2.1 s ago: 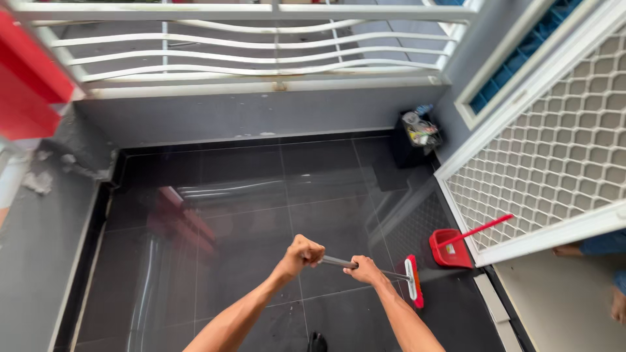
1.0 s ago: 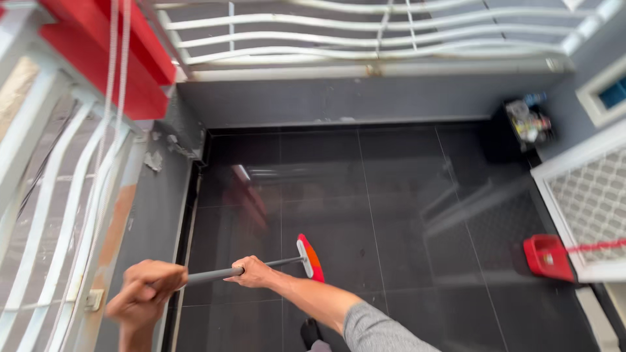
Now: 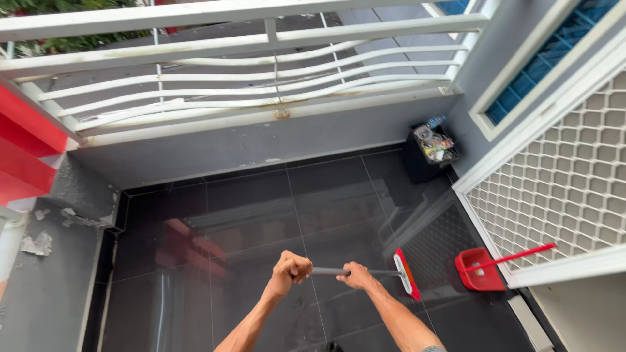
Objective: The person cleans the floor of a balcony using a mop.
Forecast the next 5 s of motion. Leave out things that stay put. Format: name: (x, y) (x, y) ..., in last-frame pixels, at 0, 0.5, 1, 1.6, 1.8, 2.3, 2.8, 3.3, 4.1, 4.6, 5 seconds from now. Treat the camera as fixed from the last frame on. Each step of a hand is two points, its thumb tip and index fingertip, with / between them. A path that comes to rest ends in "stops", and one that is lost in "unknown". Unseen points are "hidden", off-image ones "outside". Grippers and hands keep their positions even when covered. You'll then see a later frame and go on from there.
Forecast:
red and white broom-style mop with grey handle: (405, 274) (275, 280) (160, 295) (364, 230) (407, 214) (335, 216) (163, 216) (268, 168) (336, 144) (188, 132) (246, 119)
left hand: (292, 269)/(288, 280) (116, 275)/(121, 287) outside (258, 224)/(255, 233) (314, 210)/(314, 220) (227, 204)/(233, 214) (1, 206)/(3, 211) (90, 157)/(94, 162) (235, 130)/(233, 138) (54, 94)/(56, 101) (102, 85)/(107, 92)
right hand: (335, 278)/(341, 277) (201, 292)/(213, 290) (125, 310)/(139, 311) (312, 238)/(321, 236) (344, 224)/(352, 220) (268, 229)/(278, 230) (106, 240)/(121, 241) (206, 202)/(211, 202) (275, 168)/(286, 170) (141, 164)/(155, 168) (202, 154)/(209, 157)

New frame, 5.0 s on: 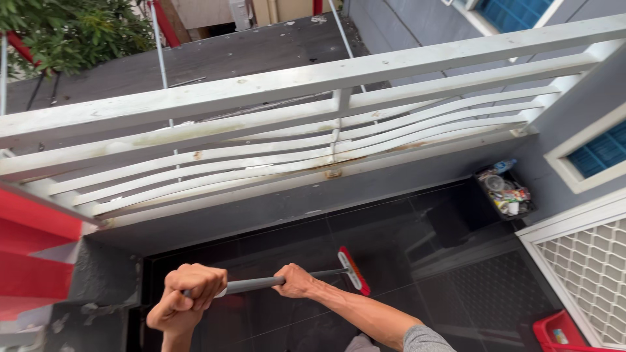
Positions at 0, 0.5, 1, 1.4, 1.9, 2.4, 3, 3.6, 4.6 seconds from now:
red and white broom-style mop with grey handle: (352, 271) (485, 222) (394, 225) (245, 261) (299, 316) (515, 327) outside outside outside
left hand: (184, 306)/(186, 301) (390, 223)/(384, 236) (288, 238)/(283, 250) (82, 343)/(88, 345) outside (397, 317)/(387, 329) outside outside outside
right hand: (276, 285)/(285, 289) (402, 239)/(411, 236) (317, 246)/(328, 244) (180, 302)/(196, 297) (230, 322)/(243, 329) (416, 308)/(424, 308) (342, 347)/(354, 351) outside outside

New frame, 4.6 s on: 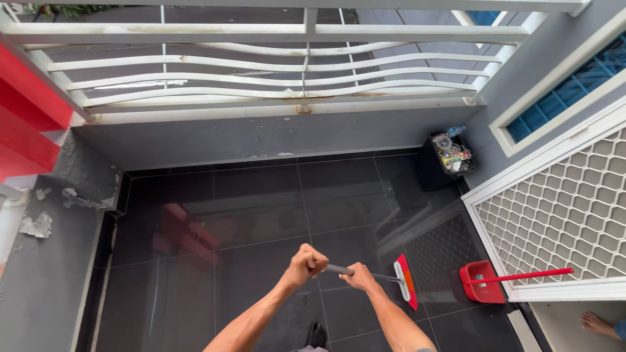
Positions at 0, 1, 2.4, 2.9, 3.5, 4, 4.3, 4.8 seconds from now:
red and white broom-style mop with grey handle: (404, 281) (222, 327) outside outside outside outside outside outside
left hand: (309, 260)/(303, 270) outside outside outside outside outside outside outside
right hand: (336, 274)/(341, 277) (144, 339)/(153, 342) outside outside outside outside outside outside

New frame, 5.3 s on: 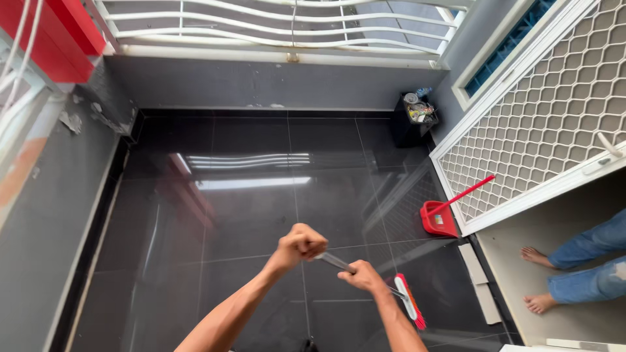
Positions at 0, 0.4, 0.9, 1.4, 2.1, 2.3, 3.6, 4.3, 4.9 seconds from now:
red and white broom-style mop with grey handle: (408, 299) (420, 309) (233, 294) (146, 301) (452, 351) outside (246, 350) outside outside
left hand: (304, 245)/(298, 250) (335, 257)/(326, 262) (66, 294)/(66, 297) outside (352, 336)/(352, 350) (366, 343)/(352, 350) outside outside outside
right hand: (340, 275)/(351, 278) (349, 278)/(360, 283) (176, 292)/(186, 290) (108, 310)/(116, 313) (373, 332)/(382, 328) outside/(383, 350) outside outside (213, 346)/(219, 349)

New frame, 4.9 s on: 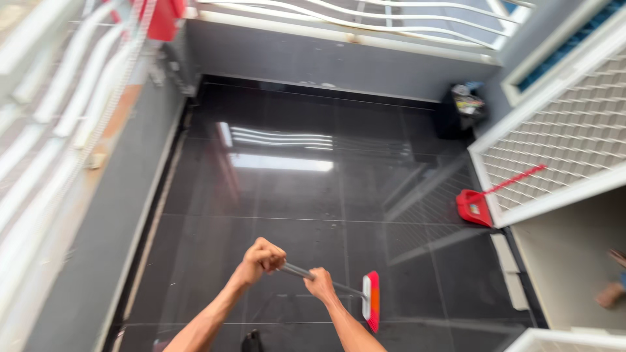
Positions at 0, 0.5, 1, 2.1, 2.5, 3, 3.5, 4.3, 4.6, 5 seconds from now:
red and white broom-style mop with grey handle: (370, 298) (258, 257) (379, 260) (335, 239) (271, 218) (445, 225) (504, 227) (303, 169) (321, 153) (468, 173)
left hand: (271, 258)/(262, 265) (122, 277)/(116, 274) (271, 266)/(265, 257) (230, 210)/(223, 212) (133, 216)/(127, 214) (338, 179)/(334, 185) (441, 186)/(434, 193) (197, 143)/(193, 147) (271, 116)/(262, 127) (442, 93)/(423, 113)
right hand: (303, 275)/(307, 278) (194, 267)/(203, 267) (306, 260)/(312, 264) (258, 241)/(266, 243) (197, 239)/(203, 239) (358, 224)/(364, 228) (431, 216)/(440, 218) (234, 192)/(240, 193) (270, 176)/(276, 177) (405, 177)/(410, 181)

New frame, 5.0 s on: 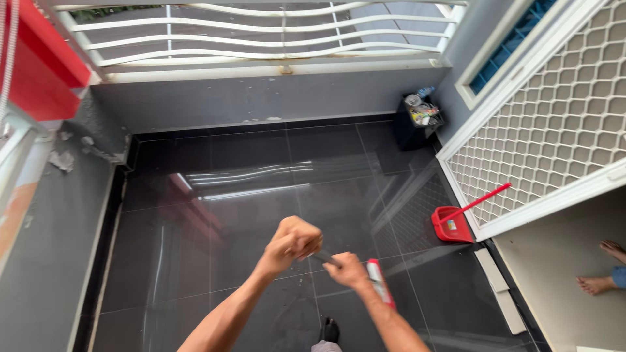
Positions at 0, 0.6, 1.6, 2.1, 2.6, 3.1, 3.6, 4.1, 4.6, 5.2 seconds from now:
red and white broom-style mop with grey handle: (379, 282) (419, 258) (219, 225) (383, 228) (377, 206) (218, 188) (260, 158) (379, 162) (316, 154) (206, 145)
left hand: (297, 231)/(288, 247) (328, 216)/(320, 231) (5, 243)/(12, 254) (273, 185)/(271, 196) (282, 171)/(274, 182) (86, 184)/(82, 198) (123, 137)/(121, 148) (299, 135)/(292, 148) (202, 128)/(201, 141) (33, 117)/(39, 130)
right hand: (326, 265)/(333, 268) (348, 246)/(359, 249) (154, 253)/(159, 255) (312, 229)/(325, 233) (311, 212)/(317, 214) (151, 218)/(161, 218) (204, 185)/(209, 187) (324, 181)/(330, 182) (250, 180)/(259, 182) (149, 178)/(158, 180)

